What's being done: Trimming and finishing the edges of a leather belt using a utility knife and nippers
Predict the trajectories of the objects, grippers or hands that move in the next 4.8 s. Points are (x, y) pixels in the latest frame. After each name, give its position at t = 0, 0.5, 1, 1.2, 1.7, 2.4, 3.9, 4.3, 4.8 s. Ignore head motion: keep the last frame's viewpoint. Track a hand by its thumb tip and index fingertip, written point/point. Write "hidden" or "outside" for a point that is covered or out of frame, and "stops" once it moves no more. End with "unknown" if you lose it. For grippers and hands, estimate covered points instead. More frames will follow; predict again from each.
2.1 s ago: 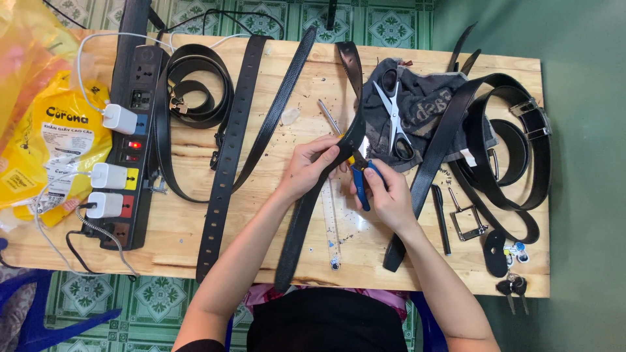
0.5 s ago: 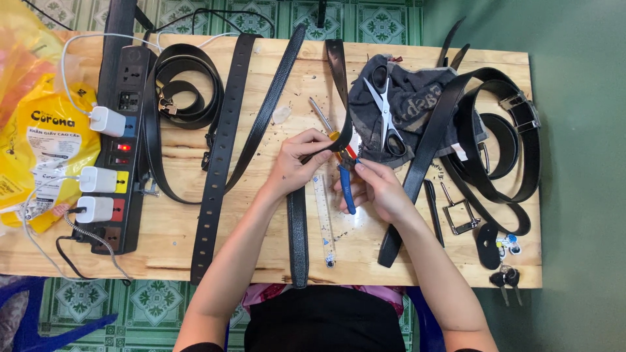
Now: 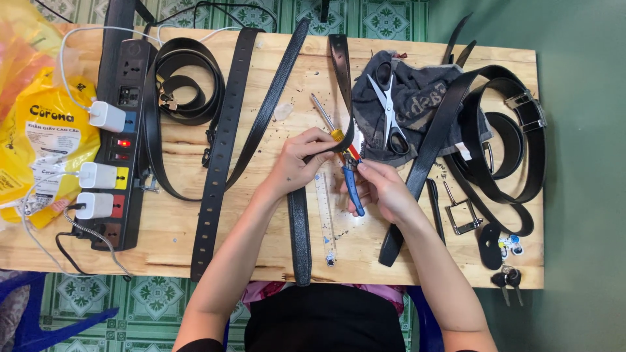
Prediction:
black leather belt strap: (338, 145) (340, 141) (336, 139) (336, 138) (335, 135) (332, 136) (331, 137) (320, 130) (331, 145)
blue-handled nippers: (353, 176) (355, 173) (353, 173) (353, 171) (349, 168) (347, 170) (347, 172) (360, 169) (387, 159)
left hand: (336, 150)/(344, 144) (335, 142)/(344, 134) (331, 143)/(339, 133) (332, 142)/(339, 131) (329, 143)/(334, 128) (330, 143)/(334, 130) (330, 143)/(334, 129) (321, 129)/(327, 118) (328, 150)/(337, 145)
right hand: (360, 168)/(345, 172) (361, 163)/(345, 165) (359, 165)/(341, 161) (360, 161)/(343, 159) (357, 162)/(343, 159) (356, 165)/(340, 161) (350, 168)/(337, 162) (370, 166)/(350, 152) (361, 166)/(382, 137)

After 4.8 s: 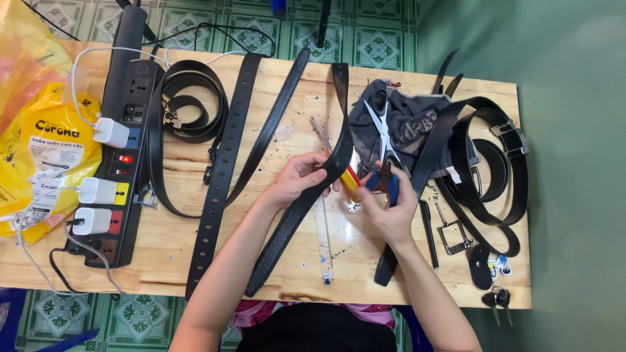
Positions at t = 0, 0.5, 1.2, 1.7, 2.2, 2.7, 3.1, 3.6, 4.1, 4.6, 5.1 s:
black leather belt strap: (332, 168) (332, 166) (332, 167) (336, 164) (340, 165) (343, 165) (344, 165) (339, 160) stops
blue-handled nippers: (384, 182) (368, 188) (365, 183) (365, 184) (363, 185) (362, 183) (362, 184) (362, 188) (367, 185) (363, 178) (361, 180)
left hand: (329, 172)/(336, 168) (326, 167)/(338, 156) (330, 169)/(338, 156) (331, 168)/(338, 154) (338, 170)/(346, 159) (338, 174)/(349, 162) (340, 173)/(349, 163) (338, 166)/(344, 151) (332, 160)/(334, 150) (336, 164)/(341, 154) (334, 164)/(340, 158)
right hand: (359, 189)/(379, 162) (350, 194)/(368, 167) (352, 181)/(363, 160) (356, 181)/(364, 163) (355, 183)/(363, 165) (356, 183)/(363, 168) (354, 183)/(361, 168) (360, 177)/(351, 178) (356, 177)/(369, 156) (351, 177)/(355, 162) (349, 180)/(354, 165)

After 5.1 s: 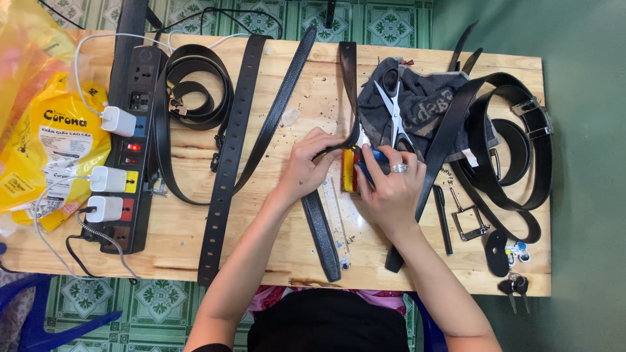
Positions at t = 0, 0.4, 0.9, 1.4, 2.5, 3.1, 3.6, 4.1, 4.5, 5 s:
left hand: (343, 148)/(349, 142) (337, 150)/(344, 150) (338, 152)/(343, 152) (339, 147)/(347, 142) (342, 150)/(349, 146) (341, 151)/(347, 146) (343, 149)/(351, 141) (347, 152)/(354, 142) (348, 150)/(356, 141) (345, 150)/(349, 128)

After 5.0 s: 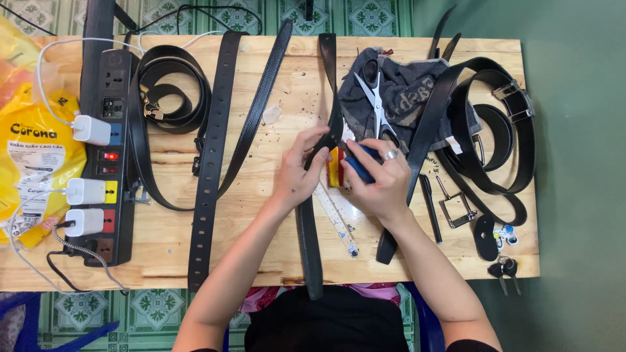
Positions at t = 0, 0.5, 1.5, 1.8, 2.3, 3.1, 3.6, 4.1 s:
left hand: (326, 145)/(329, 123) (327, 146)/(328, 143) (332, 148)/(323, 128) (333, 149)/(328, 125) (331, 151)/(329, 129) (325, 151)/(335, 142) (328, 152)/(332, 134) (329, 148)/(328, 129)

